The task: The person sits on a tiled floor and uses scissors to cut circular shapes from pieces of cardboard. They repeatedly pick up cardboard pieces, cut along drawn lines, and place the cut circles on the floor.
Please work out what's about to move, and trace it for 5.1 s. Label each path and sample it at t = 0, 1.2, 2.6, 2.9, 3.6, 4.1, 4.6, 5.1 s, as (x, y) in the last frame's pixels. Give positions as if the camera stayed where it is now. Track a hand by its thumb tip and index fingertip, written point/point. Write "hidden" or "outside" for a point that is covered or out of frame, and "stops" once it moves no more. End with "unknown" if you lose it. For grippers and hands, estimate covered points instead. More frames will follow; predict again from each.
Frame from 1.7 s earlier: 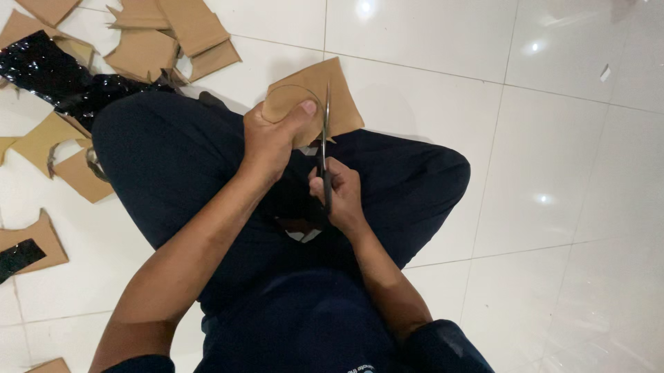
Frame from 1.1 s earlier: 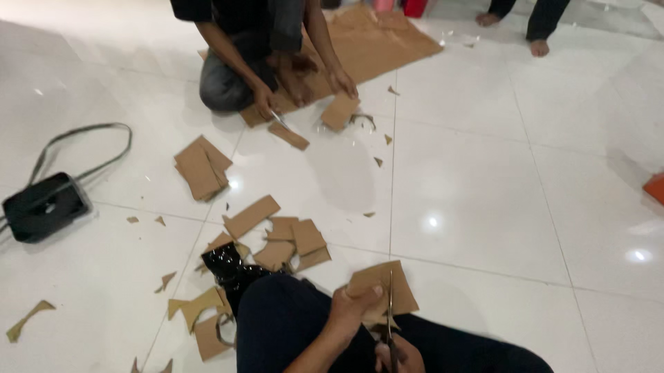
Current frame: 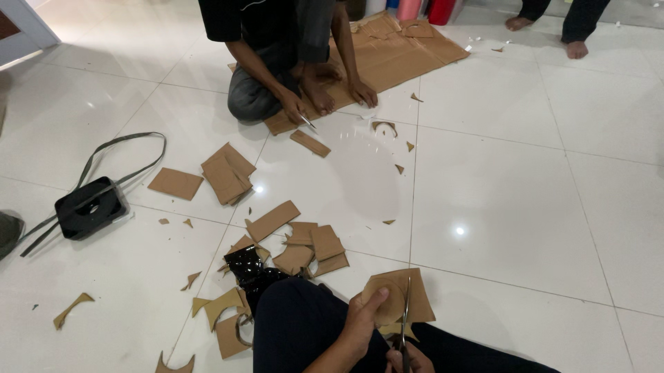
brown cardboard piece with drawn circle: (386, 300) (388, 296) (385, 314) (381, 307) (380, 313) (384, 316) stops
left hand: (385, 288)/(394, 294) (386, 289)/(390, 292) (381, 306)/(385, 310) (391, 307)/(387, 302) (387, 306)/(387, 305) (395, 313)/(393, 312) (399, 313)/(395, 313) (400, 319)/(392, 318)
right hand: (389, 348)/(386, 353) (394, 343)/(387, 352) (394, 355)/(391, 359) (394, 352)/(390, 361) (397, 351)/(391, 358) (404, 356)/(392, 362) (416, 353)/(400, 365) (419, 357)/(409, 371)

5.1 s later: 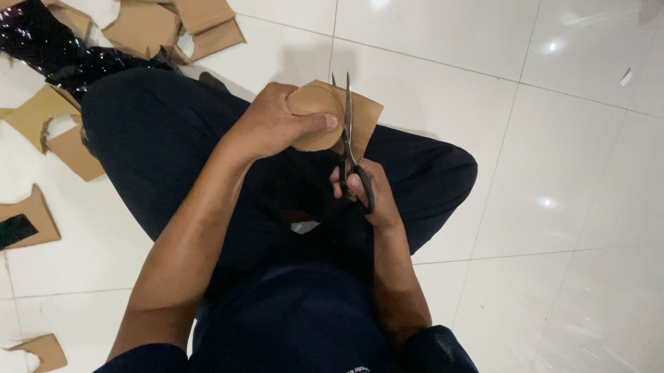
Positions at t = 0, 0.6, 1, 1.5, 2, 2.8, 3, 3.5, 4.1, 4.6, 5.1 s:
black-handled scissors: (348, 150) (340, 148) (337, 145) (344, 144) (341, 147) (341, 150) (346, 154) (347, 148) (377, 121) (350, 140) (355, 135)
brown cardboard piece with drawn circle: (315, 117) (309, 108) (312, 105) (314, 109) (310, 113) (310, 114) (318, 119) (316, 117) (311, 123) outside outside
left hand: (332, 125)/(319, 116) (325, 102)/(320, 94) (329, 102)/(322, 94) (333, 109)/(329, 99) (328, 106)/(325, 101) (332, 114)/(329, 106) (337, 120)/(333, 110) (335, 116)/(326, 104) (322, 123)/(320, 111) outside outside
right hand: (352, 177)/(336, 180) (335, 172)/(323, 169) (342, 165)/(317, 173) (344, 166)/(326, 165) (330, 174)/(329, 175) (327, 173)/(328, 179) (327, 178)/(327, 177) (349, 174)/(332, 178) (389, 141)/(362, 160) (333, 158)/(350, 163) (338, 151)/(355, 157)

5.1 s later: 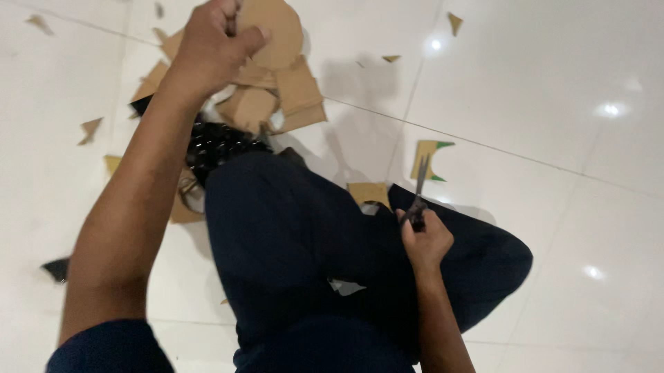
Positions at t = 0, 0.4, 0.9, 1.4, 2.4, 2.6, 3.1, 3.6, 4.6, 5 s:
black-handled scissors: (418, 199) (412, 201) (396, 216) (403, 202) (405, 214) (410, 209) (409, 209) (413, 206) stops
brown cardboard piece with drawn circle: (267, 31) (390, 95) stops
brown cardboard piece with drawn circle: outside outside outside outside (405, 167) (408, 170) (409, 172) (408, 175) (411, 160) (414, 168)
left hand: (264, 35)/(264, 20) (346, 64)/(341, 28) outside outside (403, 163)/(398, 151) (405, 165)/(396, 154) (409, 160)/(397, 143) (411, 164)/(398, 157) (398, 167)/(394, 154) (401, 172)/(399, 157)
right hand: (399, 211)/(415, 219) (395, 209)/(410, 217) (376, 227)/(389, 232) (385, 214)/(396, 222) (398, 233)/(388, 224) (398, 227)/(390, 219) (394, 224)/(389, 225) (400, 229)/(392, 226) (403, 219)/(386, 214) (402, 219)/(388, 225)

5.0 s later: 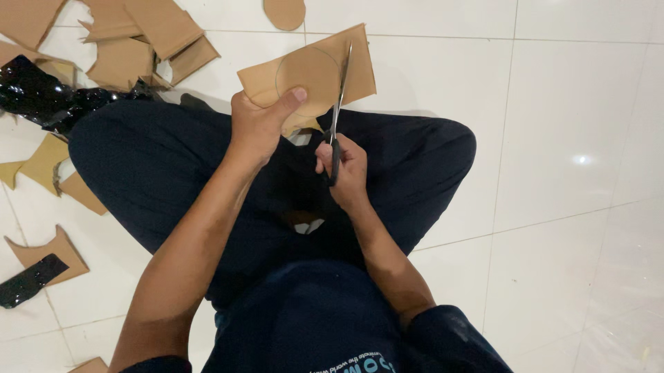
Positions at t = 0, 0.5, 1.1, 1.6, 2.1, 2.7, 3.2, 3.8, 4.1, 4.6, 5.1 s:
black-handled scissors: (335, 124) (339, 122) (321, 112) (317, 124) (328, 121) (329, 122) (319, 127) (321, 136) (318, 125) (322, 140) (328, 132)
brown cardboard piece with drawn circle: (308, 80) (312, 74) (293, 63) (282, 81) (290, 81) (295, 83) (283, 84) (282, 93) (280, 90) (276, 96) (290, 105)
left hand: (302, 91)/(298, 76) (305, 85)/(302, 70) (303, 92)/(302, 82) (301, 89)/(291, 73) (308, 95)/(300, 79) (309, 94)/(302, 79) (291, 82)/(290, 74) (285, 77)/(281, 64) (286, 79)/(281, 62) (285, 77)/(276, 55) (304, 88)/(292, 60)
right hand: (322, 143)/(318, 156) (327, 143)/(323, 154) (312, 137)/(302, 145) (317, 150)/(299, 160) (329, 152)/(314, 160) (339, 137)/(313, 154) (311, 146)/(316, 159) (314, 158)/(319, 172) (314, 149)/(313, 161) (324, 168)/(309, 165) (321, 163)/(324, 157)

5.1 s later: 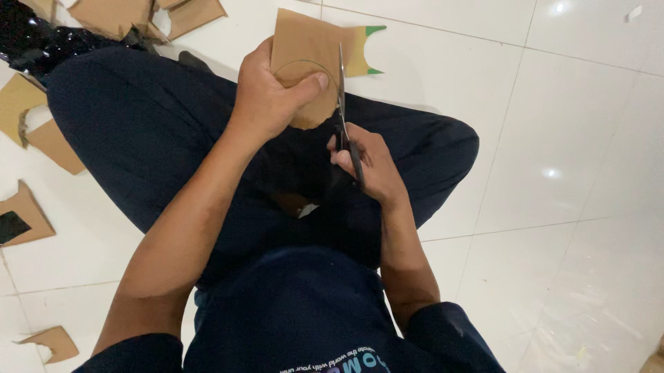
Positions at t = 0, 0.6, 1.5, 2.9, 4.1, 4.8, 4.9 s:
black-handled scissors: (342, 124) (341, 128) (333, 126) (336, 119) (346, 121) (354, 134) (354, 134)
brown cardboard piece with drawn circle: (306, 93) (302, 85) (303, 71) (301, 81) (309, 72) (320, 92) (320, 95)
left hand: (323, 77)/(313, 48) (323, 74)/(311, 50) (325, 74)/(320, 63) (324, 78)/(319, 69) (336, 70)/(335, 62) (341, 108)/(333, 93) (341, 111)/(331, 93)
right hand: (334, 154)/(333, 150) (326, 149)/(335, 158) (317, 146)/(323, 157) (334, 154)/(322, 157) (331, 147)/(335, 158) (346, 165)/(340, 161) (343, 168)/(341, 163)

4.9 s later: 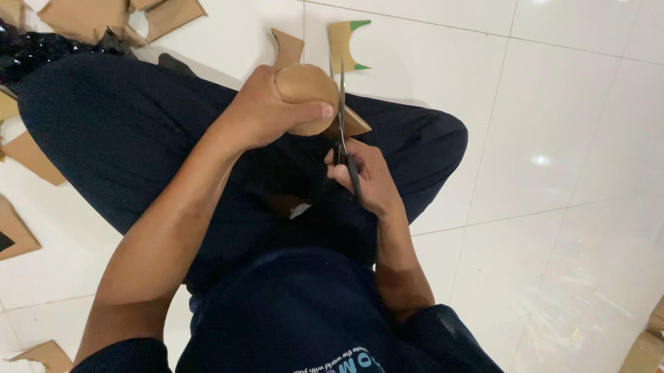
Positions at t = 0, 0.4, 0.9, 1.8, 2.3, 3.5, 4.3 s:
black-handled scissors: (342, 137) (328, 140) (311, 125) (308, 128) (312, 137) (313, 133) (336, 119)
brown cardboard piece with drawn circle: (307, 98) (284, 103) (273, 107) (272, 95) (273, 93) (282, 109) (305, 138)
left hand: (328, 114)/(318, 96) (309, 103)/(305, 89) (282, 91)/(283, 80) (292, 93)/(292, 85) (284, 89)/(287, 83) (295, 105)/(299, 99) (317, 130)/(322, 125)
right hand: (332, 171)/(330, 166) (319, 157)/(320, 166) (314, 144)/(324, 158) (300, 152)/(305, 166) (332, 171)/(297, 172) (328, 163)/(297, 172) (340, 142)/(316, 156)

